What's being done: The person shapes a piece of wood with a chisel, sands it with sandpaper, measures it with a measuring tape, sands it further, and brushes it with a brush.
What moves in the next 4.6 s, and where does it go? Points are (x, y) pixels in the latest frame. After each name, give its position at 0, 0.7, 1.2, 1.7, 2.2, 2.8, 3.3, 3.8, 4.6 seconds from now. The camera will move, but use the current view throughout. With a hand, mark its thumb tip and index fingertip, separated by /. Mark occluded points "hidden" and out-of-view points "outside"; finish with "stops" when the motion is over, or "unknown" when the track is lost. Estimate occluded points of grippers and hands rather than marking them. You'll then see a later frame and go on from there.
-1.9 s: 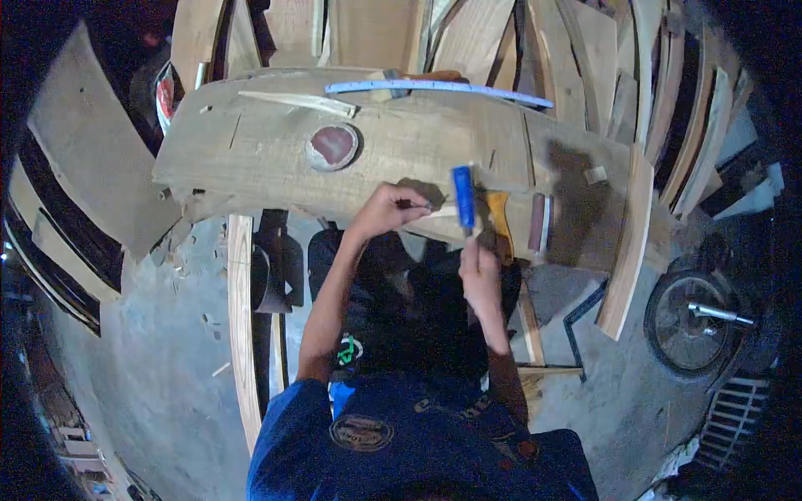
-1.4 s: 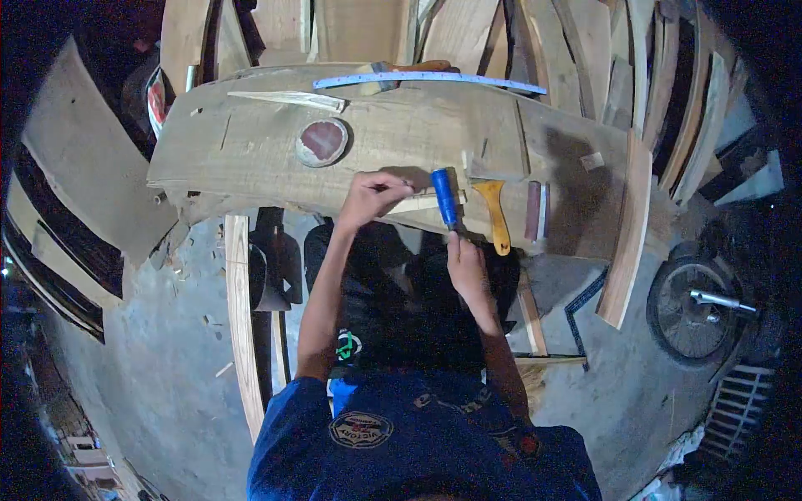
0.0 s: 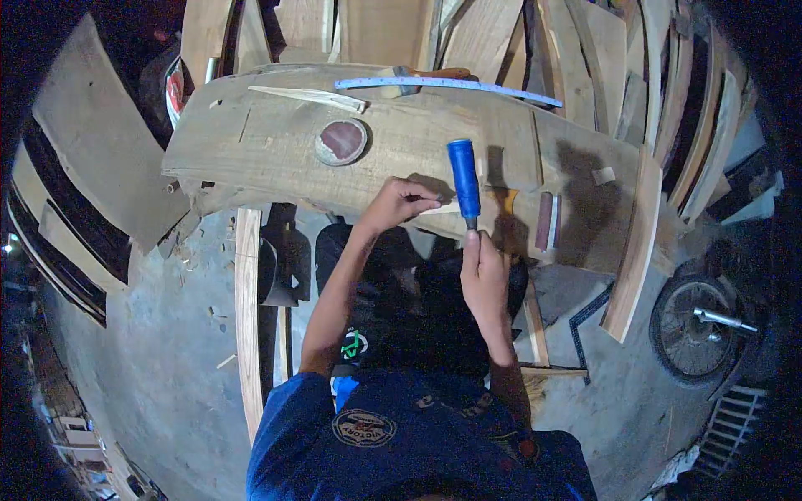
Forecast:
blue-handled chisel: (471, 220) (466, 220) (467, 221) (465, 230) (464, 230) (464, 231) (457, 230) (466, 221) (463, 231)
thin metal nail: hidden hidden hidden hidden (421, 179) (435, 192) hidden hidden hidden
left hand: (434, 208)/(435, 201) (435, 207)/(436, 201) (435, 210)/(436, 204) (431, 209)/(430, 203) (421, 188)/(422, 184) (432, 202)/(430, 199) (432, 203)/(430, 198) (434, 205)/(433, 200) (418, 190)/(418, 187)

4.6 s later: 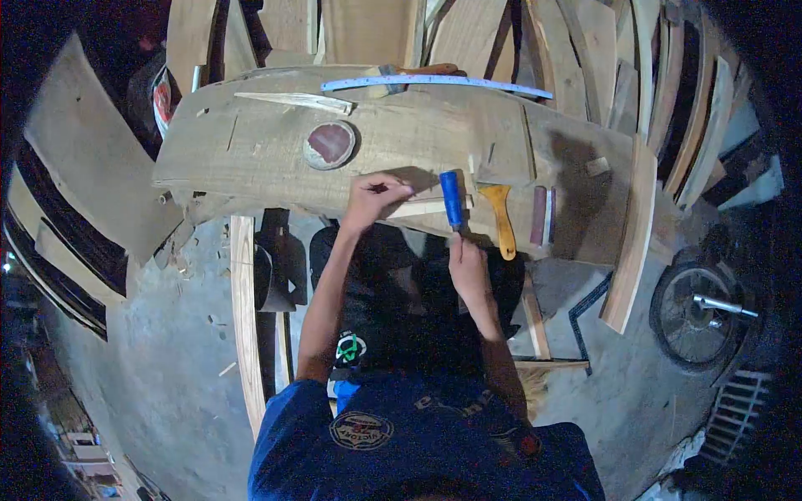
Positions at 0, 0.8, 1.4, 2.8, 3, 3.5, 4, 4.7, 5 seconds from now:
blue-handled chisel: (456, 229) (457, 229) (450, 223) (458, 227) (459, 230) (458, 229) (459, 224) (463, 216) (479, 214)
left hand: (408, 191)/(408, 188) (424, 197)/(417, 198) (425, 204)/(423, 198) (423, 196)/(418, 195) (424, 198)/(418, 197) (427, 200)/(422, 195) (429, 200)/(422, 196) (425, 203)/(423, 201) (432, 200)/(429, 200)
right hand: (454, 235)/(455, 248) (457, 237)/(455, 250) (451, 232)/(453, 246) (456, 236)/(456, 250) (457, 237)/(456, 250) (458, 237)/(458, 249) (461, 234)/(460, 248) (451, 231)/(453, 245) (466, 223)/(468, 237)

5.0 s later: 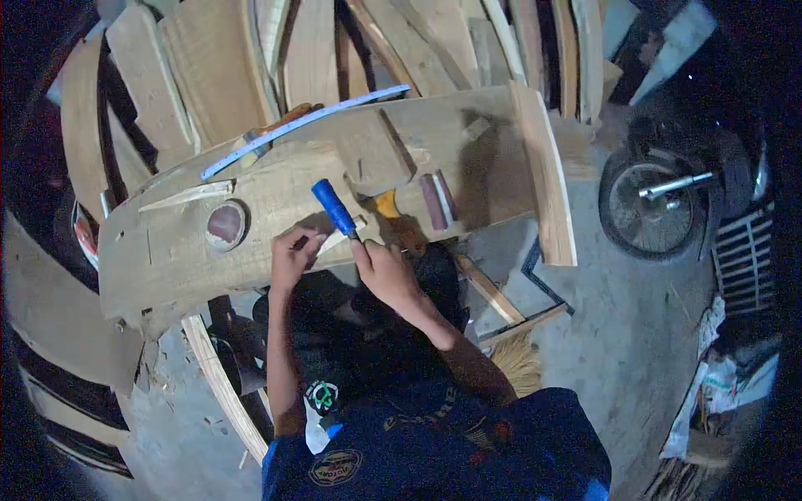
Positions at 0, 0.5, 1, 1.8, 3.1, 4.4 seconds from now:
blue-handled chisel: (352, 234) (354, 229) (356, 228) (458, 158) stops
short pale wood strip: (332, 240) (323, 249) (323, 249) (319, 259) (311, 264) (301, 257)
rectangular sandpaper block: (437, 200) (437, 200) (437, 200) (437, 200) (325, 205) (314, 272)
thin metal nail: hidden (292, 216) (281, 199) stops
left hand: (322, 237)/(320, 238) (290, 226)/(291, 223) (284, 200)/(279, 196) (297, 296)/(285, 277) (302, 287)/(312, 292) (302, 296)/(313, 301)
right hand: (354, 245)/(365, 255) (346, 239)/(360, 245) (348, 239)/(363, 240) (451, 166)/(458, 171) (316, 228)/(302, 207) (309, 295)/(292, 276)

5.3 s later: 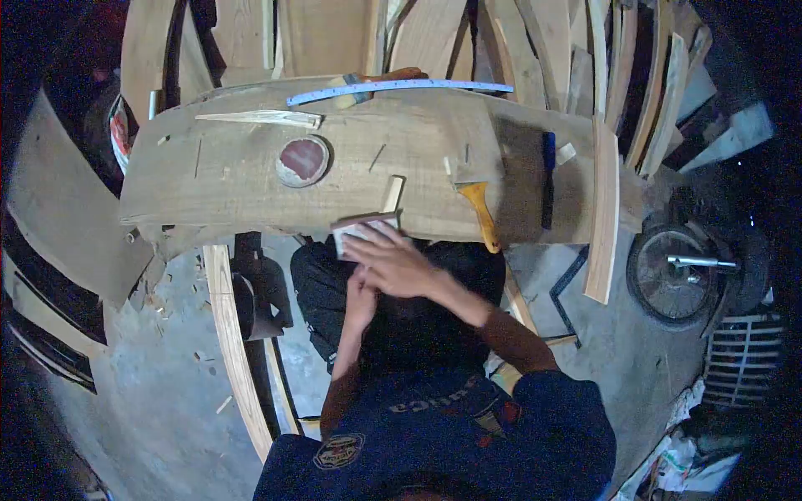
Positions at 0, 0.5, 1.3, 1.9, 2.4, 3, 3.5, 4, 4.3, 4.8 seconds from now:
short pale wood strip: (385, 223) (381, 217) (385, 235) (380, 232) (384, 233) (381, 234) (384, 230) (386, 227) (382, 228) (374, 236)
rectangular sandpaper block: (367, 237) (370, 236) (375, 238) (401, 172) (401, 185) (395, 188) (405, 176) (405, 174) (404, 183) (400, 192)
left hand: (374, 260)/(382, 267) (368, 261)/(373, 260) (384, 281)/(388, 279) (355, 261)/(372, 265) (381, 262)/(376, 249) (381, 258)/(384, 259) (378, 260)/(383, 260) (381, 268)/(383, 268) (379, 268)/(381, 271) (362, 229)/(379, 247)
right hand: (366, 268)/(349, 251) (367, 276)/(351, 249) (379, 273)/(358, 254) (407, 185)/(398, 171) (404, 203)/(393, 187) (387, 216)/(376, 198) (385, 217)/(378, 200) (391, 212)/(381, 189) (388, 208)/(380, 185) (381, 221)/(370, 202)

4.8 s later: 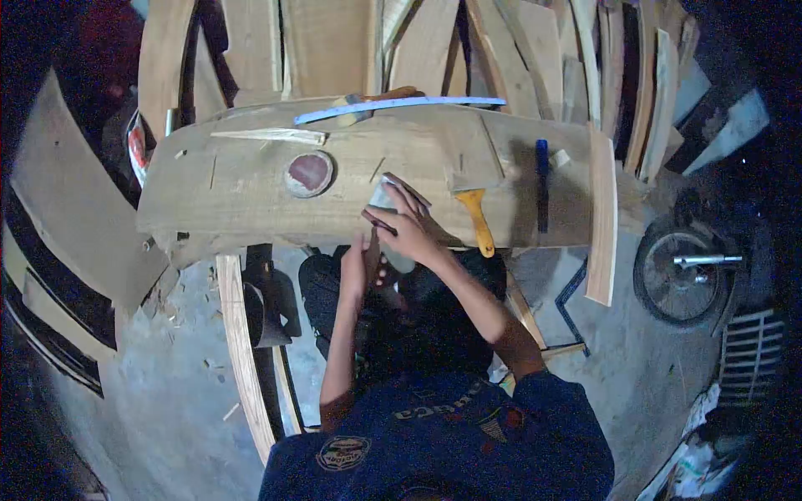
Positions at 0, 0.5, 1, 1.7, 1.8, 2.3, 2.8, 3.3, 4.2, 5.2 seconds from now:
short pale wood strip: (373, 240) (379, 235) (379, 240) (381, 237) (380, 238) (379, 245) (381, 218) (371, 228) (373, 234) (372, 235)
rectangular sandpaper block: (399, 200) (397, 224) (413, 197) (409, 207) (408, 208) (408, 209) (400, 216) (402, 175) (388, 224) (396, 183)
left hand: (362, 233)/(379, 251) (371, 234)/(376, 249) (366, 256)/(376, 261) (370, 259)/(375, 264) (370, 259)/(375, 263) (369, 258)/(376, 265) (371, 248)/(380, 255) (366, 261)/(376, 262) (372, 265)/(367, 272) (369, 264)/(376, 265)
right hand: (380, 227)/(369, 209) (375, 226)/(363, 224) (374, 211)/(363, 192) (382, 222)/(373, 216) (388, 219)/(373, 216) (376, 236)/(367, 202) (370, 236)/(355, 215) (373, 183)/(365, 160) (362, 245)/(351, 237) (372, 196)/(360, 182)

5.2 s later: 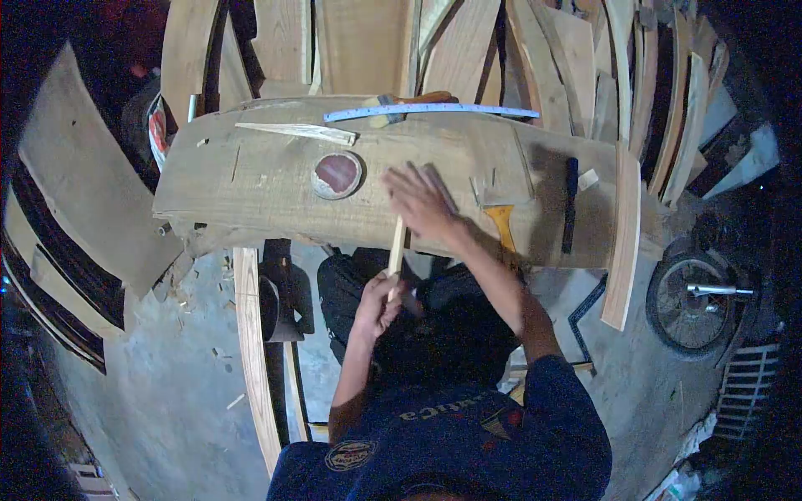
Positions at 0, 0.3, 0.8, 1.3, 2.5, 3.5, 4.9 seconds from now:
short pale wood strip: (399, 244) (402, 251) (400, 249) (386, 252) (402, 251) (403, 252) (382, 243)
rectangular sandpaper block: (426, 193) (428, 200) (430, 200) (413, 219) (427, 216) (426, 194) (413, 178)
left hand: (393, 274)/(399, 275) (406, 282)/(405, 273) (397, 280)/(389, 260) (385, 276)/(382, 270) (397, 230)/(409, 242) (397, 270)/(406, 278) (383, 278)/(392, 278)
right hand: (400, 204)/(389, 188) (396, 212)/(390, 197) (395, 218)/(391, 205) (383, 228)/(381, 220) (432, 198)/(426, 171) (397, 212)/(395, 196) (383, 180)/(389, 150)

